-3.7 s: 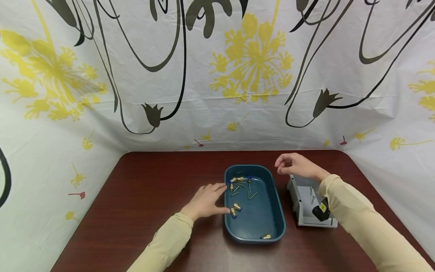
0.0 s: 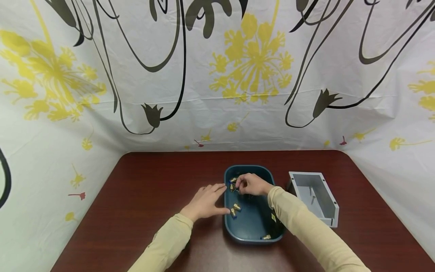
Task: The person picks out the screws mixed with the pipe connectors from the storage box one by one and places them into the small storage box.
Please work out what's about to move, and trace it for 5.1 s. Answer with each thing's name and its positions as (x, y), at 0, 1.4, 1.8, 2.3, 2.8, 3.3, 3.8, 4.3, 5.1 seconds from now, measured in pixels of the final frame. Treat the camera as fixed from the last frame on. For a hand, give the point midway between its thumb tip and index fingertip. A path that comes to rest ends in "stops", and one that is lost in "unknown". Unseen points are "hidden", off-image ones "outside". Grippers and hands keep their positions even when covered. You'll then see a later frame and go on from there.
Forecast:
thin metal screw: (237, 189) (270, 179) (281, 177) (293, 179) (304, 181) (308, 183) (308, 186) (310, 192) (310, 192)
right hand: (243, 190) (274, 179) (286, 177) (300, 179) (309, 181) (311, 182) (310, 181) (289, 174) (247, 185)

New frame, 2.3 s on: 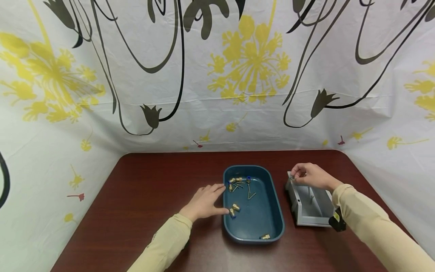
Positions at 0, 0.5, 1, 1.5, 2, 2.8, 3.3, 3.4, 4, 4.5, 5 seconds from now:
thin metal screw: (292, 178) (303, 181) (306, 182) (306, 185) (308, 191) stops
right hand: (298, 178) (308, 180) (310, 182) (309, 181) (287, 174) (246, 185) (248, 191) (248, 191) (249, 194) (244, 190) (241, 188)

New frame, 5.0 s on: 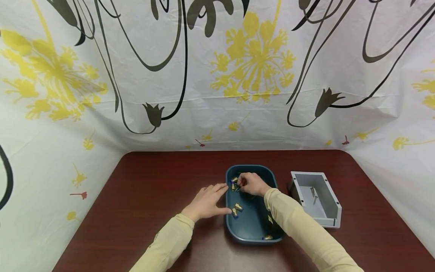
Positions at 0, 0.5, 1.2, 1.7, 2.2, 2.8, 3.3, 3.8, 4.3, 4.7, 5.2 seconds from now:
thin metal screw: hidden hidden hidden (241, 192) (245, 183) (262, 176) (277, 173) (296, 172) (308, 175) (310, 180) (304, 196)
right hand: (244, 188) (245, 191) (245, 194) (247, 192) (250, 182) (267, 175) (282, 173) (302, 172) (313, 175) (314, 178) (296, 173)

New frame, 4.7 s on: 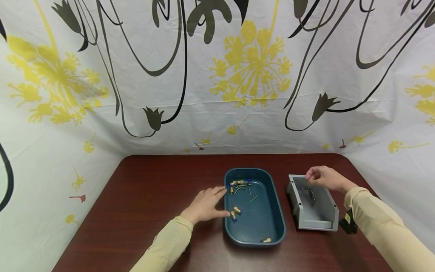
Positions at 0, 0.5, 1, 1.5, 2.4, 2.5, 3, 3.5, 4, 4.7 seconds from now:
thin metal screw: (308, 183) (302, 200) stops
thin metal screw: (254, 199) (254, 199) (254, 199) (254, 199) (254, 199) (254, 199) (251, 200) (250, 200) (248, 198) (245, 188)
right hand: (312, 181) (293, 176) (260, 177) (252, 187) (253, 197) (253, 197) (254, 199) (253, 199) (251, 197) (250, 188)

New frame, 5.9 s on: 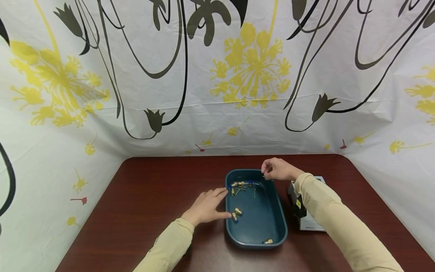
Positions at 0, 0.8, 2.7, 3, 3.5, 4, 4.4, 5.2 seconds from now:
thin metal screw: (264, 176) (291, 175) (309, 200) stops
right hand: (269, 176) (296, 175) (296, 174) (277, 173) (256, 180) (255, 186) (257, 187) (255, 190)

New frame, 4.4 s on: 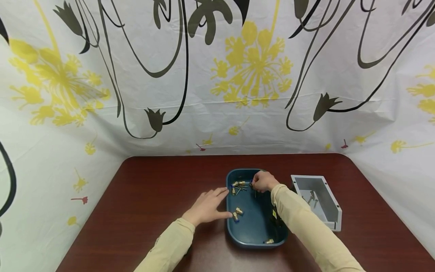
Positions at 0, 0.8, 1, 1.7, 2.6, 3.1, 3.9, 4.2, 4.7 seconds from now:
thin metal screw: (256, 193) hidden hidden (249, 191) (248, 187) (258, 182) (280, 179) (289, 178) (301, 179)
right hand: (258, 187) (256, 190) (255, 190) (253, 193) (253, 189) (263, 181) (287, 180) (295, 178) (306, 179)

